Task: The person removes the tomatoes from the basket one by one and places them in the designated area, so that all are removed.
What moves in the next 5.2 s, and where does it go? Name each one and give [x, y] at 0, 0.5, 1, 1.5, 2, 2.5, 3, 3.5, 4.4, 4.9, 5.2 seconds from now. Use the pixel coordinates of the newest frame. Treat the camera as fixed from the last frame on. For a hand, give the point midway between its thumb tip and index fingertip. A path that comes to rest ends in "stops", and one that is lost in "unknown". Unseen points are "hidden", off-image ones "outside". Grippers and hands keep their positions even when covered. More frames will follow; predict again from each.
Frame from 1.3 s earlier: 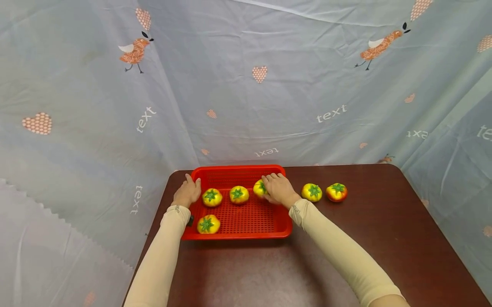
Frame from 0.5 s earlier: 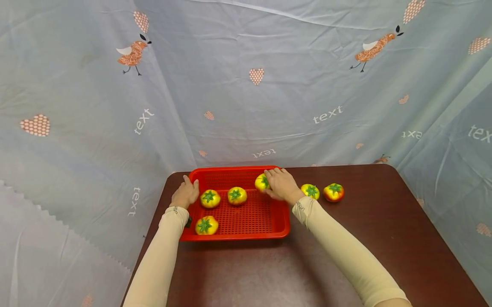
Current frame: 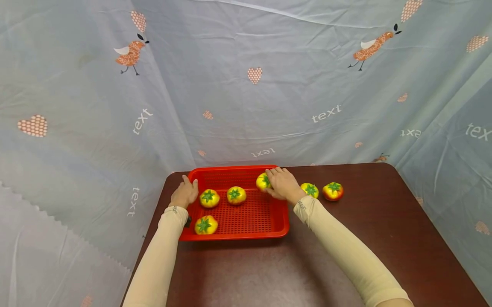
yellow tomato with green top: [264, 182] [268, 179] [275, 174] [285, 170] [299, 166] [321, 160] [348, 166] [361, 177] [356, 192] stops
right hand: [255, 180] [258, 176] [264, 171] [274, 167] [288, 163] [311, 158] [337, 164] [352, 174] [347, 190] stops

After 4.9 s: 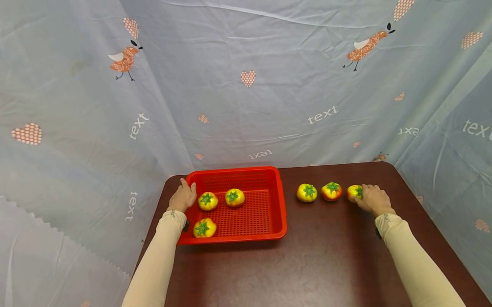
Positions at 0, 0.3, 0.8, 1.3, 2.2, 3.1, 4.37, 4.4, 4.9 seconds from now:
yellow tomato with green top: [356, 194] [355, 194] [354, 194] [354, 192] [343, 199] stops
right hand: [346, 191] [346, 191] [346, 191] [346, 191] [332, 171] [310, 160] [268, 166] [267, 166] [249, 170]

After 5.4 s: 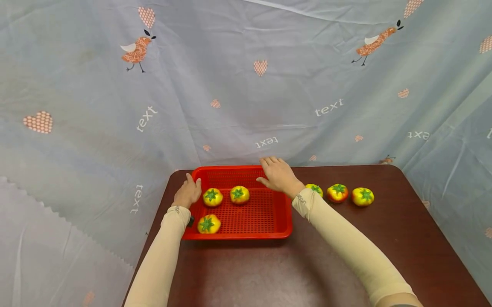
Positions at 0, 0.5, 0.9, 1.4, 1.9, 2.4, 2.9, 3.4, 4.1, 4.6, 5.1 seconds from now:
yellow tomato with green top: [240, 194] [240, 194] [240, 194] [240, 194] [240, 194] [238, 188] [238, 188] [237, 187] [235, 182] [244, 171] [256, 166]
right hand: [248, 168] [235, 168] [227, 175] [217, 186] [223, 185] [225, 187] [227, 185] [225, 184] [224, 179] [234, 170] [245, 164]

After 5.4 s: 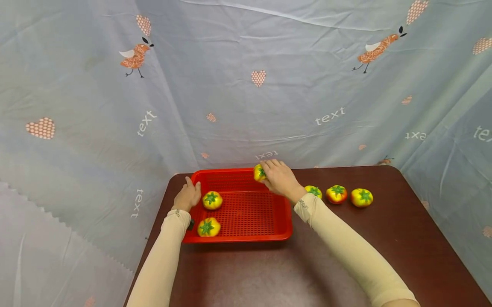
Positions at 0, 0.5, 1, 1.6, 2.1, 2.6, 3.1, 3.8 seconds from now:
yellow tomato with green top: [261, 173] [279, 176] [299, 186] [310, 204] [310, 217] stops
right hand: [251, 171] [268, 174] [288, 183] [299, 203] [299, 214] stops

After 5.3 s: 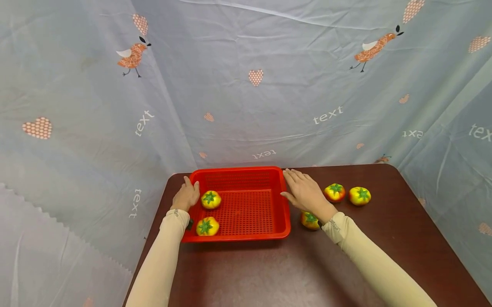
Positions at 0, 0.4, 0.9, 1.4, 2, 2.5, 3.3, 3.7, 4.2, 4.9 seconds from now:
right hand: [271, 182] [262, 182] [249, 183] [239, 185] [228, 190] [214, 197] [205, 206] [200, 210] [198, 217] [199, 224]

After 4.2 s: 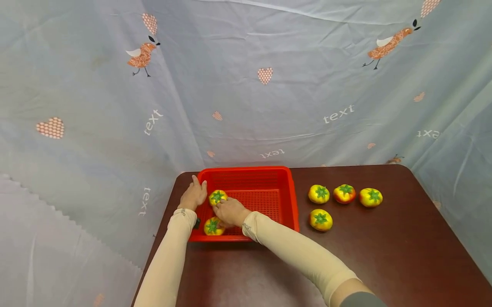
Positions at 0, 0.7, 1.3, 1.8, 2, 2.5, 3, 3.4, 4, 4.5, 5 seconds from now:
yellow tomato with green top: [214, 226] [214, 226] [213, 226] [218, 217] [218, 212] [222, 204] [232, 193] [243, 185] [272, 173] [298, 167] [324, 178]
right hand: [206, 217] [207, 224] [207, 224] [211, 214] [211, 209] [216, 201] [225, 191] [235, 183] [263, 172] [288, 167] [315, 177]

